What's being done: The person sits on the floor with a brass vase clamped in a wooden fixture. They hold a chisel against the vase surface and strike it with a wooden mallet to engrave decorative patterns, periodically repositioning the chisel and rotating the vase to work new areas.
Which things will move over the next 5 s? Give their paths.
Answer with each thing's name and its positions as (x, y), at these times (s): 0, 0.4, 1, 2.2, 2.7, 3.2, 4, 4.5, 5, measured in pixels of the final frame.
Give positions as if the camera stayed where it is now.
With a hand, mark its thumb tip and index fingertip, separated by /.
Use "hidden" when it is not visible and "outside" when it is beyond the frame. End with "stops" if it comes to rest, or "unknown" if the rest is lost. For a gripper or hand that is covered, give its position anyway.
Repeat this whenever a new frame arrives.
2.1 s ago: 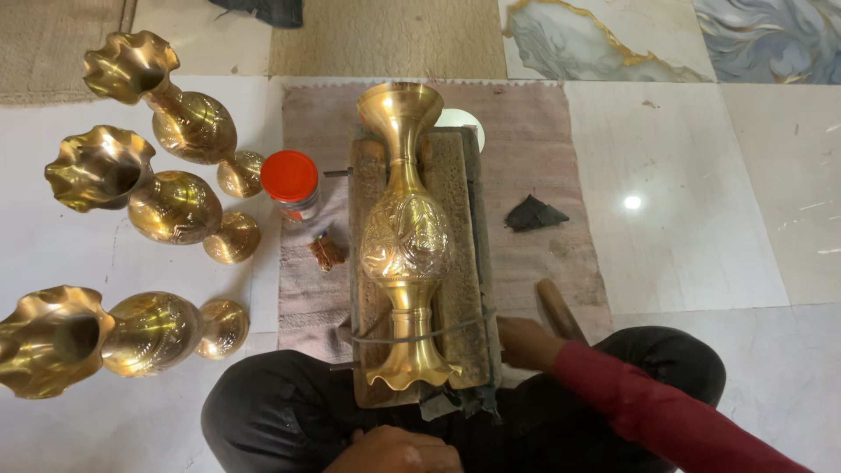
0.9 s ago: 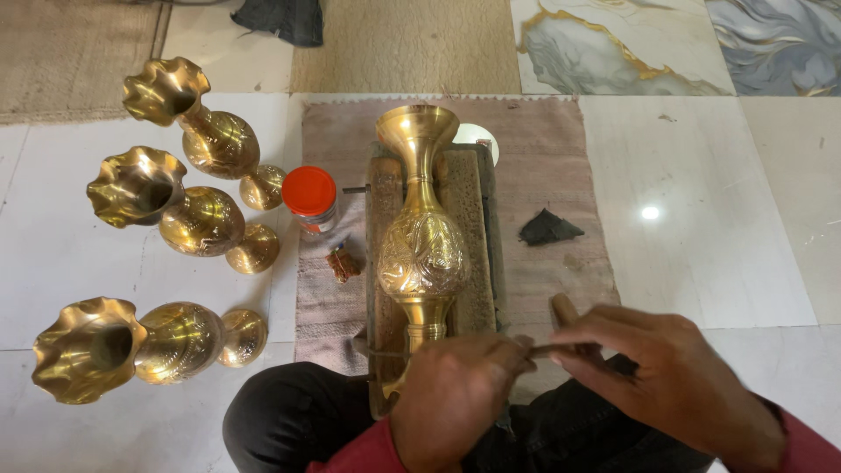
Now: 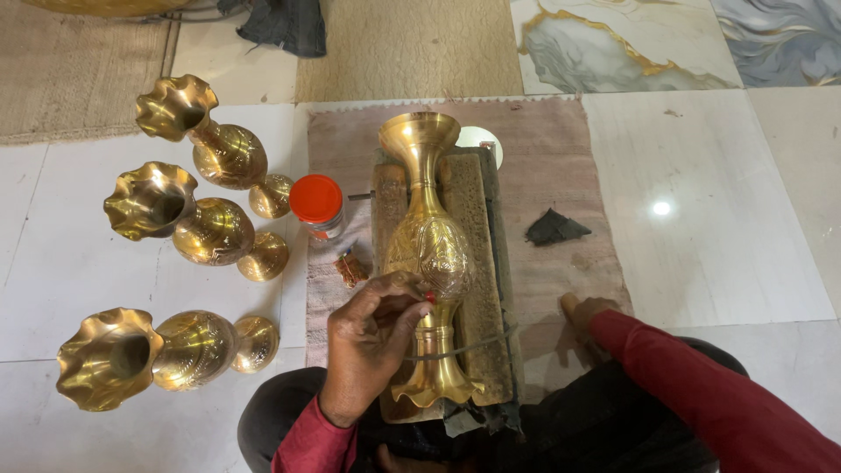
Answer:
wooden mallet stick: (582, 327) (552, 281) (599, 319) (504, 325) (519, 308) (557, 298) (583, 315) (571, 317) (584, 307)
small engraving chisel: (422, 292) (392, 280) (427, 304) hidden hidden (438, 296) (463, 290) (475, 298) (474, 298)
left hand: (422, 311)/(414, 280) (410, 304)/(386, 268) (430, 312)/(426, 291) (418, 327)/(419, 314) (427, 314)/(427, 292) (433, 311)/(438, 285) (446, 304)/(482, 279) stops
right hand: (573, 344)/(565, 308) (537, 266)/(557, 252) (595, 328)/(588, 296) (591, 350)/(553, 323) (592, 349)/(564, 307) (609, 354)/(608, 304) (604, 361)/(624, 319) (585, 374)/(597, 326) (587, 351)/(610, 309)

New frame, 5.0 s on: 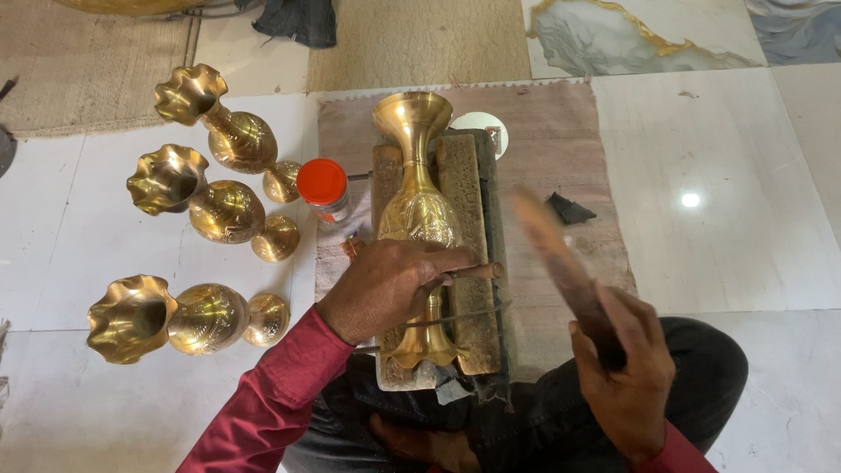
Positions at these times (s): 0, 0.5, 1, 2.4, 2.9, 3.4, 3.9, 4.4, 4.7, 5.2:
wooden mallet stick: (573, 282) (530, 256) (499, 268) (458, 278) (470, 274) (502, 262) (542, 267) (545, 279) (535, 272) (514, 250)
small engraving chisel: (465, 273) (436, 262) hidden hidden hidden hidden (437, 263) (448, 271) (450, 273) (432, 267)
left hand: (442, 278)/(477, 256) (431, 280)/(434, 255) (422, 288)/(414, 262) (412, 291)/(401, 279) (418, 286)/(414, 270) (425, 279)/(422, 259) (435, 281)/(446, 256) (433, 289)/(454, 264) (432, 286)/(460, 261) (433, 277)/(441, 262)
right hand: (577, 327)/(598, 284) (576, 300)/(554, 261) (562, 308)/(505, 269) (538, 306)/(482, 278) (561, 314)/(490, 278) (566, 302)/(543, 267) (588, 318)/(581, 275) (582, 326)/(566, 281) (583, 315)/(562, 273) (575, 293)/(548, 259)

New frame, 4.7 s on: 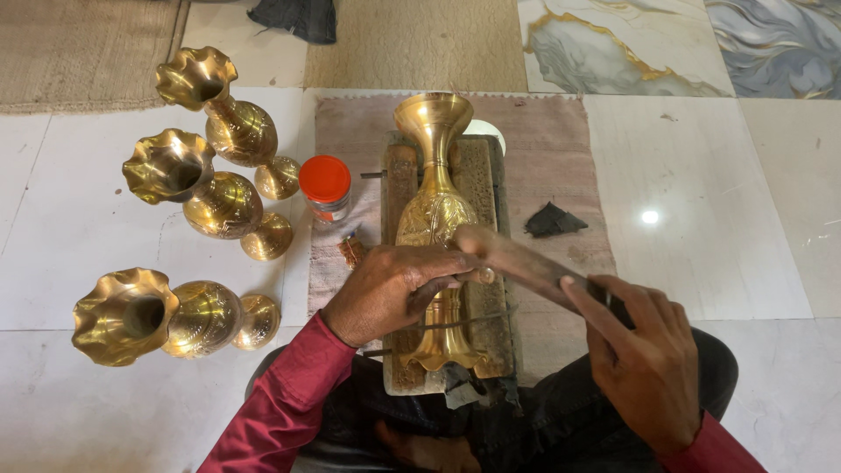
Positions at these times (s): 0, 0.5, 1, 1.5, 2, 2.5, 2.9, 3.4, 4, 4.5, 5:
wooden mallet stick: (547, 277) (533, 255) (507, 253) (514, 259) (538, 237) (506, 225) (465, 251) (484, 247) (475, 257) (493, 259) (530, 254)
small engraving chisel: (465, 276) (447, 269) (430, 270) (414, 271) (399, 271) (397, 272) hidden hidden hidden hidden (434, 272)
left hand: (445, 289)/(478, 264) (447, 279)/(457, 264) (431, 283)/(428, 270) (429, 284)/(417, 261) (417, 278)/(401, 263) (420, 279)/(403, 271) (420, 282)/(406, 266) (425, 277)/(417, 262) (423, 278)/(419, 266) (429, 283)/(432, 262) (434, 288)/(444, 269)
right hand: (591, 320)/(576, 278) (590, 297)/(571, 264) (570, 287)/(506, 254) (542, 291)/(478, 258) (566, 269)/(510, 233) (538, 262)/(484, 229) (482, 287)/(429, 254) (546, 276)/(468, 240) (550, 292)/(478, 254) (580, 305)/(520, 262) (597, 301)/(551, 260)

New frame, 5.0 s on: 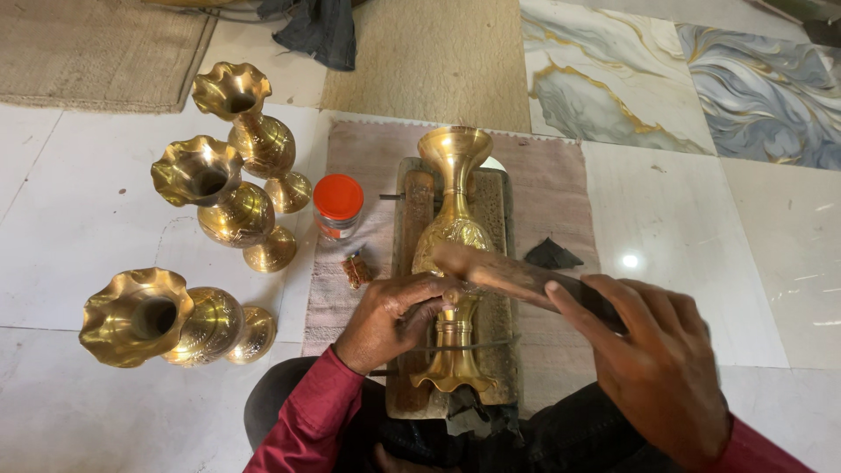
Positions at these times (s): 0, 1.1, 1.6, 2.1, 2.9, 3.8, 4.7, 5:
wooden mallet stick: (539, 285) (474, 249) (485, 256) (501, 269) (557, 297) (556, 314) (574, 299) (587, 315)
small engraving chisel: (443, 296) (422, 288) hidden hidden (465, 301) (453, 302) (477, 297) (477, 299)
left hand: (441, 311)/(454, 293) (436, 301)/(430, 288) (431, 299)/(419, 287) (430, 300)/(411, 285) (444, 311)/(481, 295) (441, 314)/(474, 293) (458, 312)/(486, 289) (460, 311)/(489, 288)
right hand: (600, 335)/(560, 292) (548, 285)/(487, 248) (493, 296)/(441, 253) (499, 302)/(459, 262) (601, 341)/(583, 295) (598, 352)/(595, 313) (594, 347)/(606, 300) (592, 348)/(615, 307)

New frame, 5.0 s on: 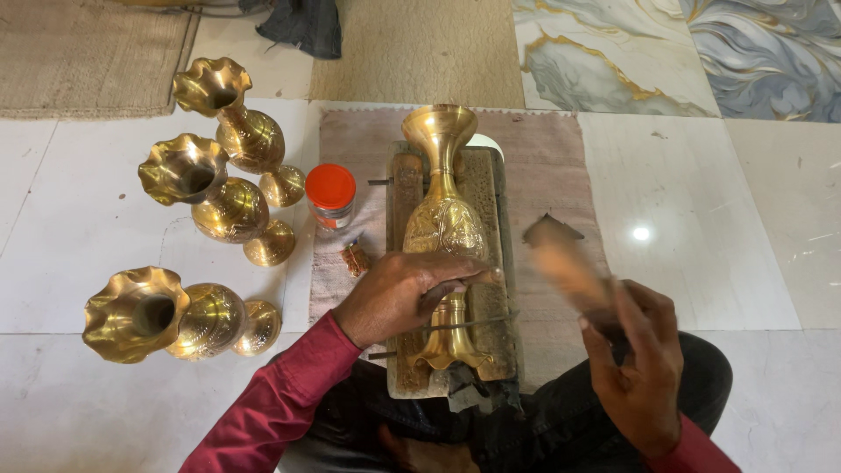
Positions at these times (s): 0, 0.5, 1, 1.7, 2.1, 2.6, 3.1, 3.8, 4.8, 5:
wooden mallet stick: (582, 286) (583, 288) (593, 283) (577, 294) (542, 300) (570, 301) (562, 319) (460, 380) (451, 375) (458, 366)
small engraving chisel: (470, 277) (476, 283) (489, 286) (490, 281) (486, 279) (487, 284) (408, 234) (408, 349) (410, 354) (399, 346)
left hand: (454, 291)/(482, 266) (460, 291)/(490, 273) (468, 290)/(509, 276) (452, 288)/(497, 272) (468, 293)/(502, 268) (462, 293)/(511, 270) (421, 256)/(426, 236) (408, 362)/(409, 345) (421, 377)/(413, 354) (427, 378)/(416, 352)
right hand: (589, 319)/(609, 277) (589, 328)/(606, 286) (584, 325)/(610, 288) (586, 339)/(601, 294) (571, 344)/(565, 295) (584, 342)/(607, 302) (562, 363)/(579, 312) (485, 371)/(482, 349) (483, 372)/(475, 345) (483, 364)/(480, 337)

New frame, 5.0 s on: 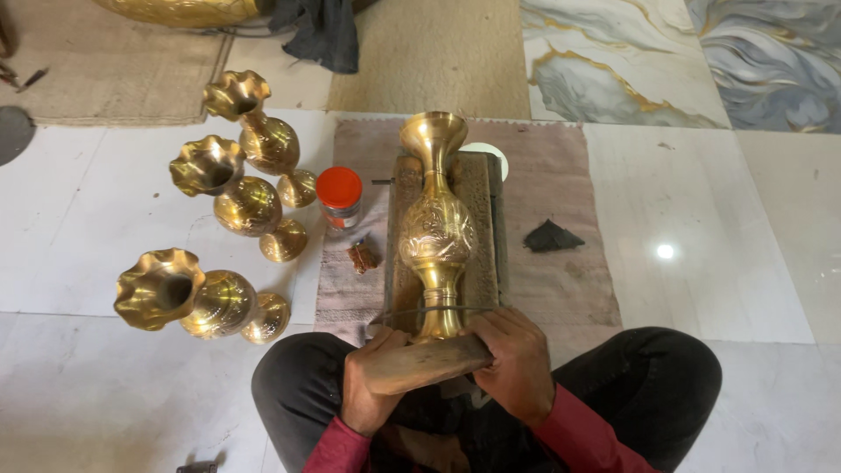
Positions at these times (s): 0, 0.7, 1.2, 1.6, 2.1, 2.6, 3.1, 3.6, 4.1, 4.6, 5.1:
wooden mallet stick: (449, 357) (546, 308) (537, 288) (533, 286) (518, 278) (508, 266) (481, 288) (506, 277) (547, 288) (531, 310) (570, 296)
small engraving chisel: (394, 336) (357, 304) (413, 261) (423, 265) (425, 284) (420, 287) (432, 282) (445, 278) (459, 274) (469, 276) (474, 287)
left hand: (420, 367)/(410, 342) (357, 314)/(367, 291) (420, 269)/(417, 247) (431, 280)/(427, 266) (427, 288)/(431, 271) (422, 291)/(422, 272) (419, 305)/(420, 290) (431, 288)/(438, 262) (449, 283)/(472, 267) (449, 293)/(492, 265) (447, 301)/(493, 275)
right hand: (474, 357)/(471, 330) (518, 337)/(526, 326) (540, 338)/(564, 284) (549, 341)/(566, 280) (561, 322)/(553, 277) (569, 319)/(548, 272) (552, 325)/(514, 291) (562, 321)/(552, 279) (571, 339)/(585, 298) (550, 359)/(556, 312) (564, 342)/(591, 308)

